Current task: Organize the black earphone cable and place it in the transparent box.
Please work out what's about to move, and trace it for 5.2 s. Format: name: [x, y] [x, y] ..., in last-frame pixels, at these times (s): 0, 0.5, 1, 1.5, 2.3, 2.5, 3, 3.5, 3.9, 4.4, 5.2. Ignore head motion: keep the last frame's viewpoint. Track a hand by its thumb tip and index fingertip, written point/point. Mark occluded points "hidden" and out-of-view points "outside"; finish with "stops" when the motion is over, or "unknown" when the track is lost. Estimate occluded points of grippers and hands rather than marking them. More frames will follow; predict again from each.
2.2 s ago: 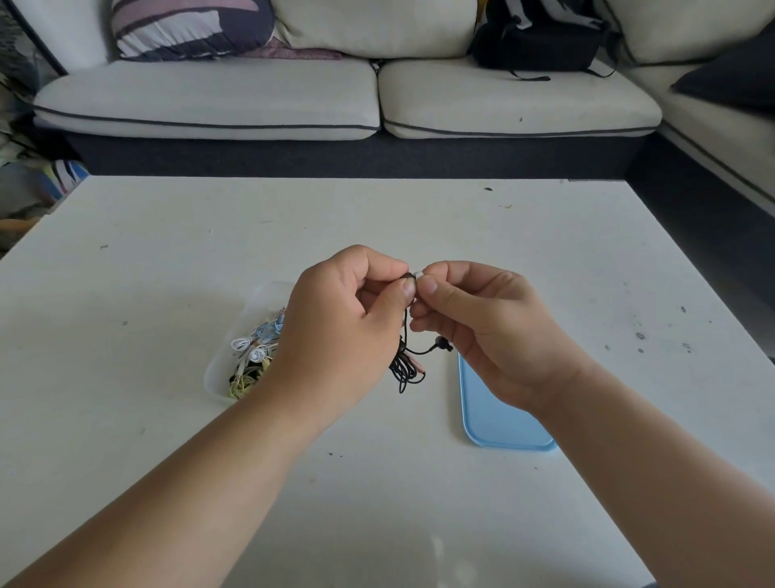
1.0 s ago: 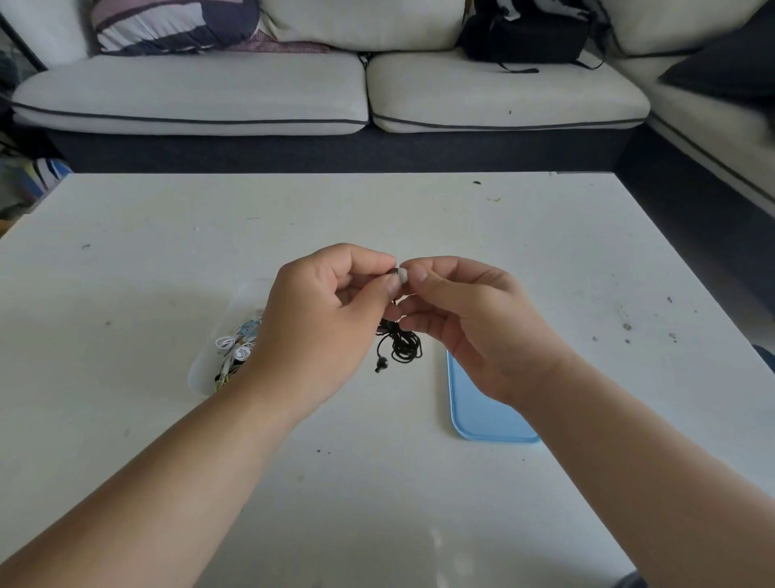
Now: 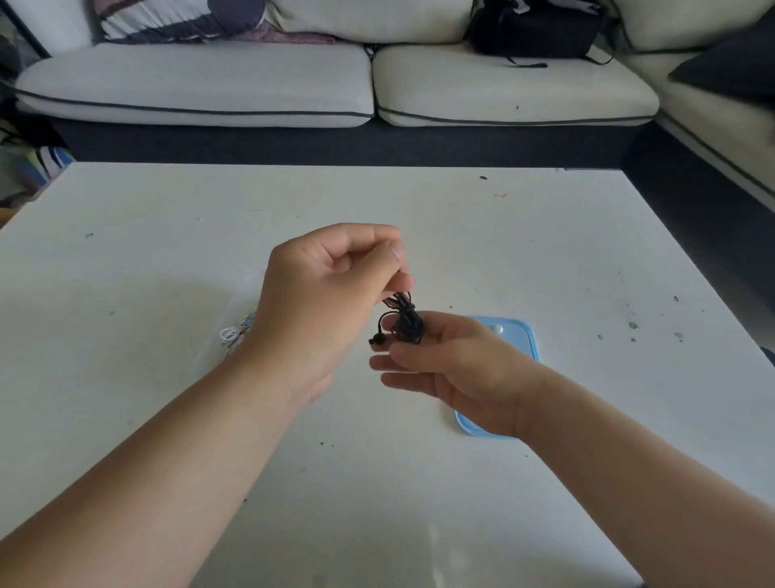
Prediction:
black earphone cable: [403, 319] [398, 304] [405, 346] [429, 345] [459, 354] [460, 357] [446, 352] [437, 337] [435, 334] [435, 335] [425, 333]
small white ear tip: [498, 329] [498, 329] [498, 329] [498, 329] [498, 329] [498, 329] [480, 309] [452, 278] [447, 275] [449, 277] [440, 274]
left hand: [389, 253]/[395, 244] [370, 250]/[380, 247] [403, 296]/[409, 289] [416, 304]/[417, 314] [448, 312]/[455, 299] [446, 313]/[458, 300] [436, 312]/[446, 301] [426, 289]/[433, 275] [424, 285]/[434, 271] [427, 286]/[436, 272] [421, 277]/[430, 267]
right hand: [391, 356]/[381, 335] [402, 339]/[400, 317] [428, 321]/[423, 305] [441, 316]/[436, 292] [490, 289]/[489, 281] [523, 305]/[518, 304] [508, 326]/[499, 329] [456, 285]/[450, 285] [453, 283]/[445, 286] [452, 286]/[443, 289] [443, 282]/[428, 289]

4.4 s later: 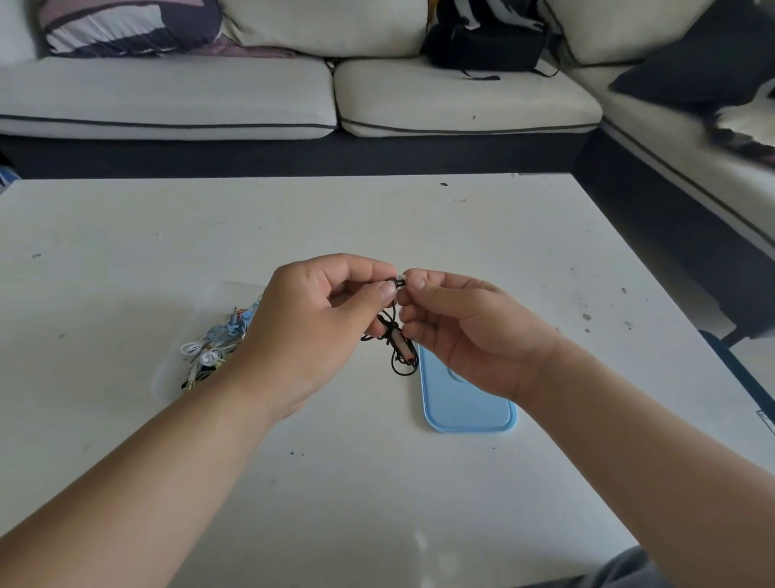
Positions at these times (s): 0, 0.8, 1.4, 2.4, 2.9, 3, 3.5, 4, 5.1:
black earphone cable: [395, 335] [384, 333] [375, 338] [391, 329] [384, 328] [382, 331] [393, 336] [391, 338] [393, 355]
small white ear tip: [403, 278] [395, 275] [396, 280] [395, 272] [382, 273] [385, 273] [394, 273] [390, 276] [398, 291]
left hand: [384, 288]/[392, 274] [378, 280]/[385, 269] [378, 286]/[395, 280] [377, 281]/[385, 269] [364, 280]/[374, 267] [364, 279]/[374, 266] [374, 283]/[387, 268] [372, 284]/[382, 271] [378, 299]/[395, 287]
right hand: [409, 287]/[400, 290] [400, 283]/[386, 291] [398, 290]/[362, 297] [399, 283]/[396, 288] [396, 294]/[387, 286] [398, 285]/[386, 286] [402, 292]/[404, 294] [399, 288]/[396, 289] [405, 297]/[400, 300]

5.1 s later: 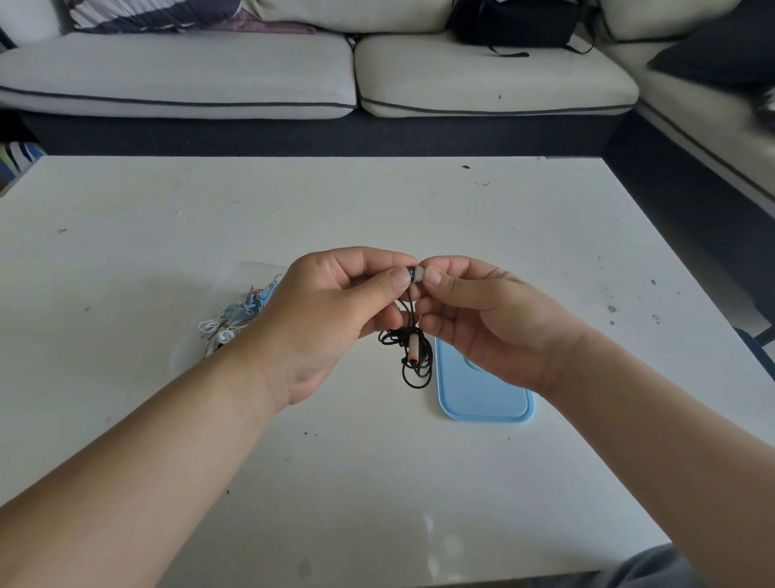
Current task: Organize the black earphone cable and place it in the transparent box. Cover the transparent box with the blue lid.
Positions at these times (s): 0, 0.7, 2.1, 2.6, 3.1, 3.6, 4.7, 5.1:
black earphone cable: [411, 339] [399, 338] [232, 358] [298, 332] [277, 260] [295, 289] [305, 305] [308, 310]
blue plastic lid: [482, 370] [482, 370] [482, 370] [482, 370] [482, 370] [482, 370] [482, 370] [465, 363]
transparent box of earphones: [230, 319] [230, 319] [205, 361] [280, 363] [290, 358] [289, 359] [340, 372] [340, 372]
left hand: [397, 282]/[416, 270] [388, 281]/[400, 269] [231, 302]/[246, 298] [293, 291]/[313, 282] [281, 254]/[300, 247] [279, 311]/[302, 299] [330, 326]/[334, 317] [467, 427]/[448, 386]
right hand: [426, 280]/[420, 284] [419, 275]/[402, 285] [299, 357]/[297, 350] [355, 343]/[347, 331] [350, 342]/[346, 325] [349, 336]/[345, 327] [480, 309]/[491, 281] [500, 339]/[500, 337]

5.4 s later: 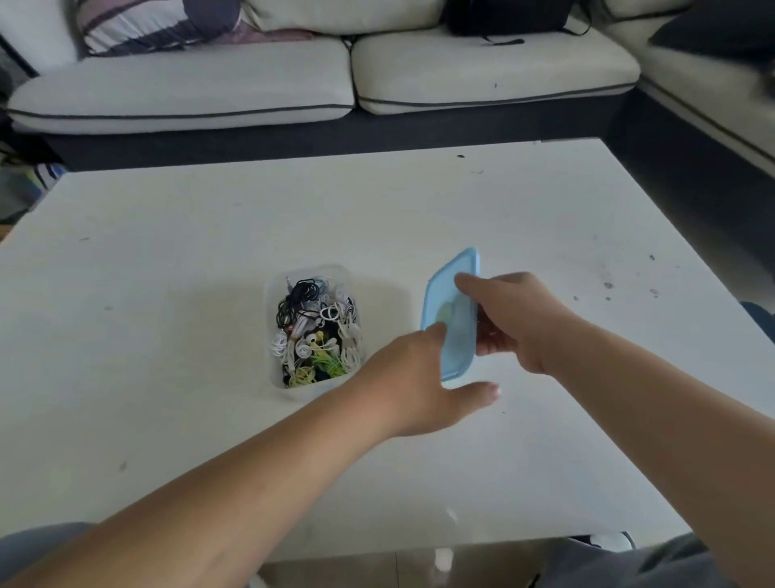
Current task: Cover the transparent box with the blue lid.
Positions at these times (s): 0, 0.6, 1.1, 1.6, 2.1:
blue plastic lid: [451, 314] [316, 293] [315, 320] [316, 324] [315, 310]
transparent box of earphones: [315, 330] [315, 330] [315, 330] [274, 391] [273, 375]
left hand: [497, 385]/[468, 346] [295, 329]/[294, 288] [289, 338]/[263, 319] [285, 363]/[272, 313] [324, 341]/[285, 286]
right hand: [459, 286]/[458, 310] [355, 276]/[359, 280] [346, 298]/[350, 293] [350, 308]/[365, 308] [353, 297]/[344, 293]

